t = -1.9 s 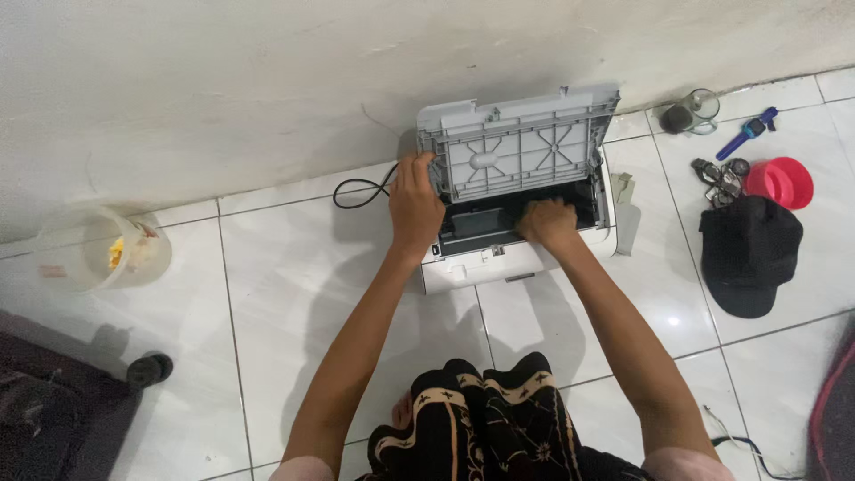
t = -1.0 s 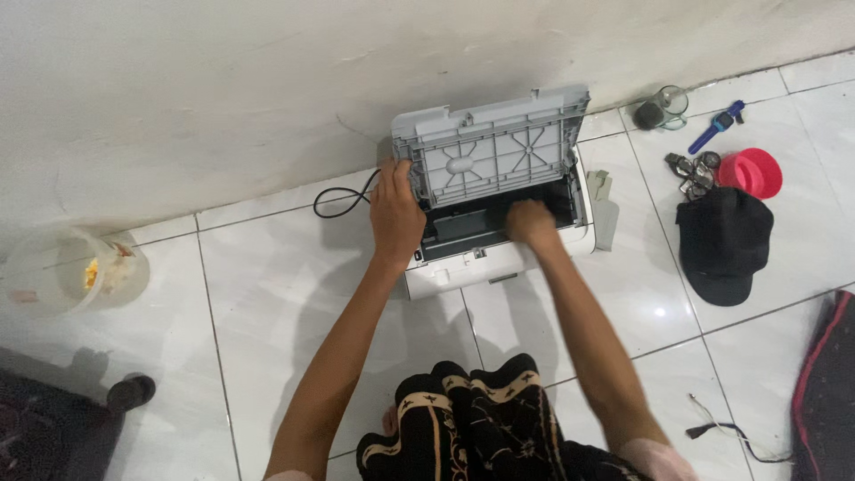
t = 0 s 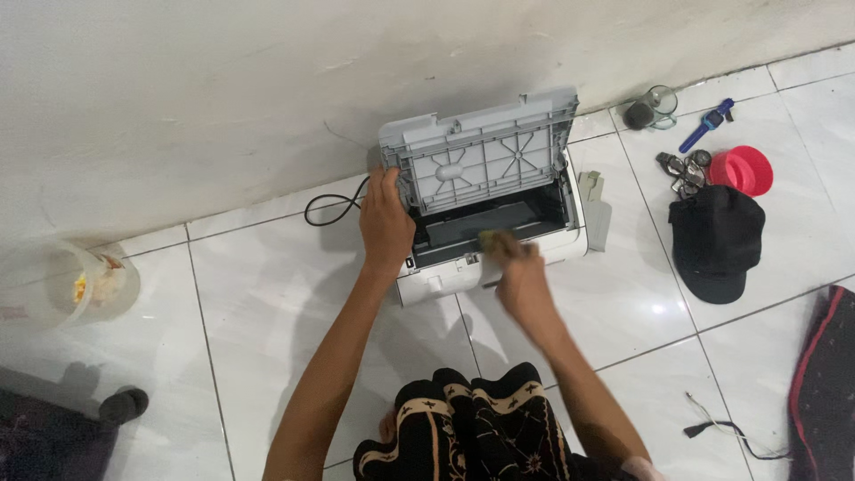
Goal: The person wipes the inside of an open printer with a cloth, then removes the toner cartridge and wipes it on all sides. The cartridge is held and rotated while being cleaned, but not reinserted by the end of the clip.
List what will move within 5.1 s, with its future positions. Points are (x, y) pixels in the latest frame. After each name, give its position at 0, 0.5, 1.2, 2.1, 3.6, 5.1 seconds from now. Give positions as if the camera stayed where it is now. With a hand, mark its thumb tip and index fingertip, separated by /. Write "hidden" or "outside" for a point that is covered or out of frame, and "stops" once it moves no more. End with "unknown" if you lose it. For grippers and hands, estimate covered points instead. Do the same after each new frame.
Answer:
olive green cloth: (494, 240) (551, 224) (495, 241) (493, 251) (417, 246) (407, 226)
left hand: (398, 205)/(397, 169) (399, 197)/(397, 171) (396, 204)/(398, 178) (403, 213)/(377, 188) (381, 212)/(376, 193) (377, 212)/(374, 190)
right hand: (519, 280)/(485, 250) (576, 253)/(556, 224) (501, 265)/(483, 248) (508, 269)/(487, 260) (435, 273)/(414, 238) (423, 235)/(405, 220)

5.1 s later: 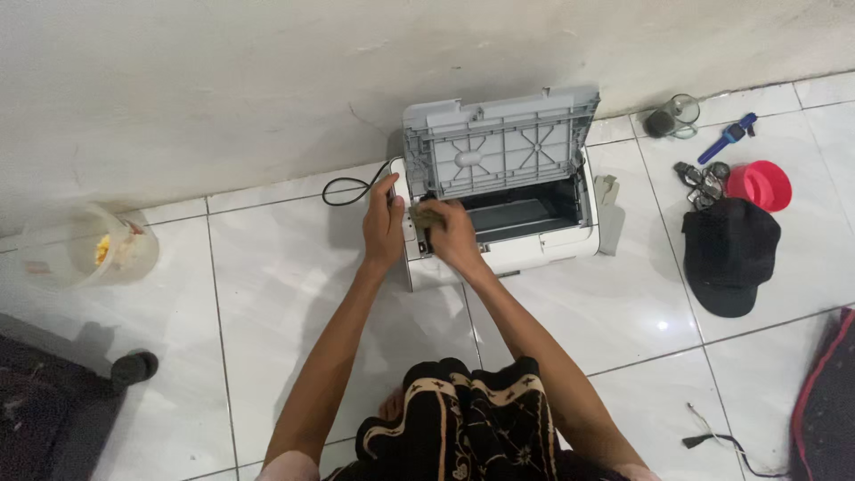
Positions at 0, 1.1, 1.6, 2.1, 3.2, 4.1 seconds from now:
olive green cloth: (423, 215) (573, 231) (591, 182) (615, 179) hidden hidden
left hand: (396, 198)/(394, 177) (404, 200)/(400, 179) (419, 200)/(407, 173) stops
right hand: (439, 225)/(422, 209) (579, 251)/(564, 228) (592, 184)/(594, 176) (588, 205)/(590, 194) (588, 237)/(594, 213) (523, 270)/(532, 248)

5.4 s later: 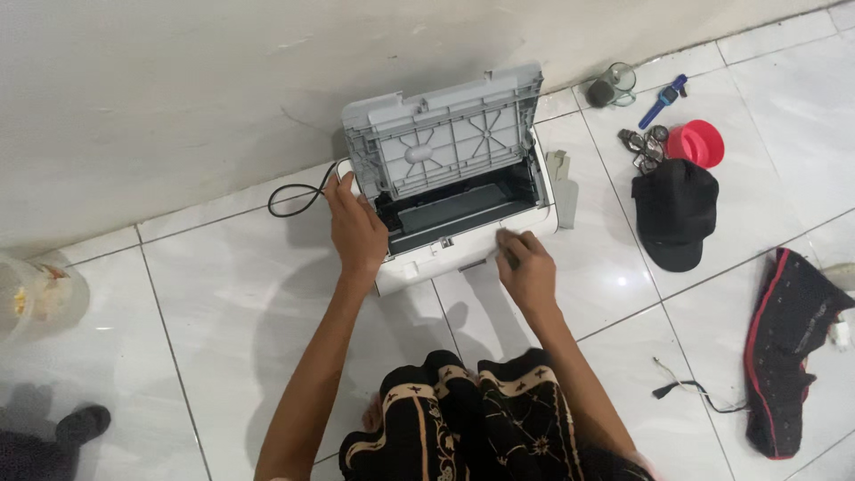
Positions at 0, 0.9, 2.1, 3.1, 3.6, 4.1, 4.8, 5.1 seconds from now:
olive green cloth: (506, 242) (512, 245) (445, 241) (411, 258) (458, 244) (442, 189) (454, 208) (458, 216)
left hand: (363, 197)/(350, 172) (364, 194)/(349, 170) (349, 190)/(349, 173) (348, 190)/(349, 170) (364, 197)/(352, 177) (374, 209)/(378, 193) stops
right hand: (505, 246)/(503, 228) (504, 235)/(503, 226) (442, 249)/(438, 233) (420, 267)/(403, 258) (462, 251)/(447, 239) (452, 205)/(435, 185) (459, 207)/(451, 202) (466, 212)/(456, 208)

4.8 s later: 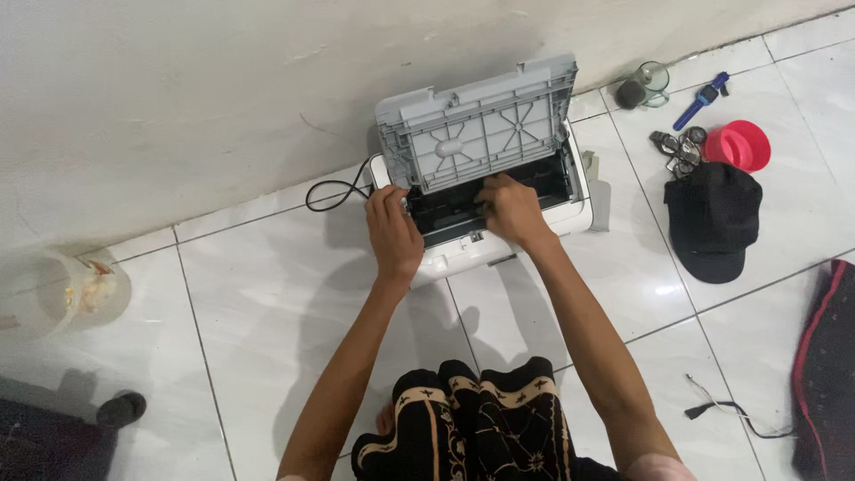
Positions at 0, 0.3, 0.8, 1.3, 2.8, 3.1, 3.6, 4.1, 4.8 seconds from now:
olive green cloth: (484, 208) (488, 216) (530, 248) hidden (538, 273) (553, 266) (538, 224) (578, 218) (509, 212)
black toner cartridge: (468, 200) (483, 203) (496, 240) (584, 291) (537, 223) (523, 206) (518, 191) (538, 196) (546, 199)
left hand: (404, 209)/(407, 191) (404, 207)/(407, 191) (404, 204)/(404, 191) (509, 295)/(502, 240) (436, 244)/(452, 233) (435, 240)/(440, 219) (440, 226)/(445, 207) (447, 229)/(457, 210) (473, 247)/(469, 217)
right hand: (489, 208)/(481, 202) (497, 213)/(486, 208) (533, 245)/(521, 236) (597, 271)/(585, 258) (562, 237)/(532, 231) (572, 225)/(559, 235) (538, 227)/(537, 200) (573, 215)/(577, 200) (511, 241)/(505, 231)

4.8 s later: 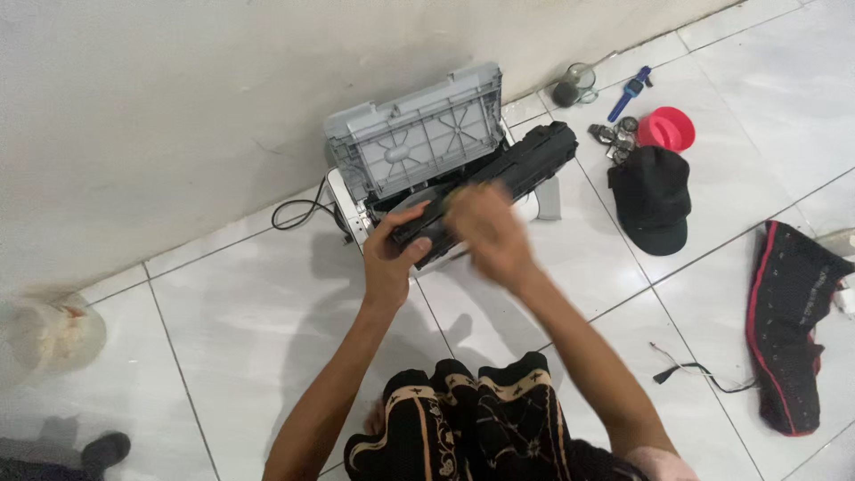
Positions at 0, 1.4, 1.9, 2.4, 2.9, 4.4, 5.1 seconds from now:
olive green cloth: (457, 203) (594, 79) (616, 55) (495, 56) (520, 59) (430, 169) (444, 191)
black toner cartridge: (488, 187) (508, 126) (498, 81) (460, 85) (471, 108) (492, 106) (487, 98)
left hand: (429, 239)/(422, 212) (477, 208)/(469, 163) (446, 161)/(415, 117) (377, 138)/(388, 123) (387, 156)/(390, 130) (393, 147)/(403, 134) (402, 150)/(401, 130)
right hand: (463, 229)/(454, 220) (581, 57)/(608, 50) (586, 42)/(631, 26) (498, 74)/(492, 14) (520, 61)/outside (433, 191)/(421, 163) (449, 187)/(435, 159)

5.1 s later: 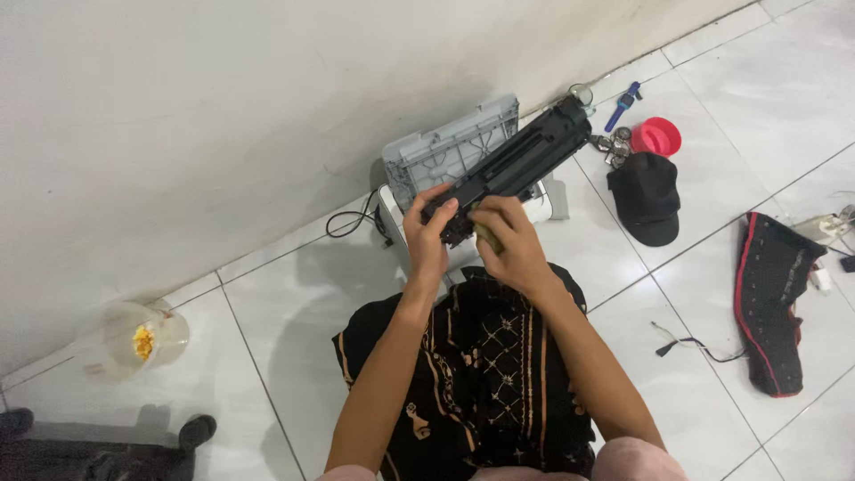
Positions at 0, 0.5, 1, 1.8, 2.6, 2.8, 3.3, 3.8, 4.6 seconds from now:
olive green cloth: (486, 234) (504, 197) (572, 186) (550, 176) (521, 206) (600, 161) (625, 167) (535, 215) hidden
black toner cartridge: (513, 166) (508, 177) (509, 182) (514, 180) (515, 181) (518, 183) (526, 192) (526, 197) (528, 214)
left hand: (453, 204)/(450, 188) (452, 208)/(450, 191) (463, 217)/(455, 196) (441, 215)/(445, 200) (437, 211)/(445, 198) (445, 215)/(449, 200) (475, 240)/(467, 219) (490, 250)/(478, 233) (503, 262)/(479, 237)
right hand: (489, 230)/(480, 213) (515, 204)/(508, 187) (562, 167)/(557, 154) (547, 186)/(535, 175) (528, 220)/(511, 211) (593, 187)/(585, 173) (616, 172)/(621, 152) (542, 244)/(525, 220) (516, 237)/(498, 221)

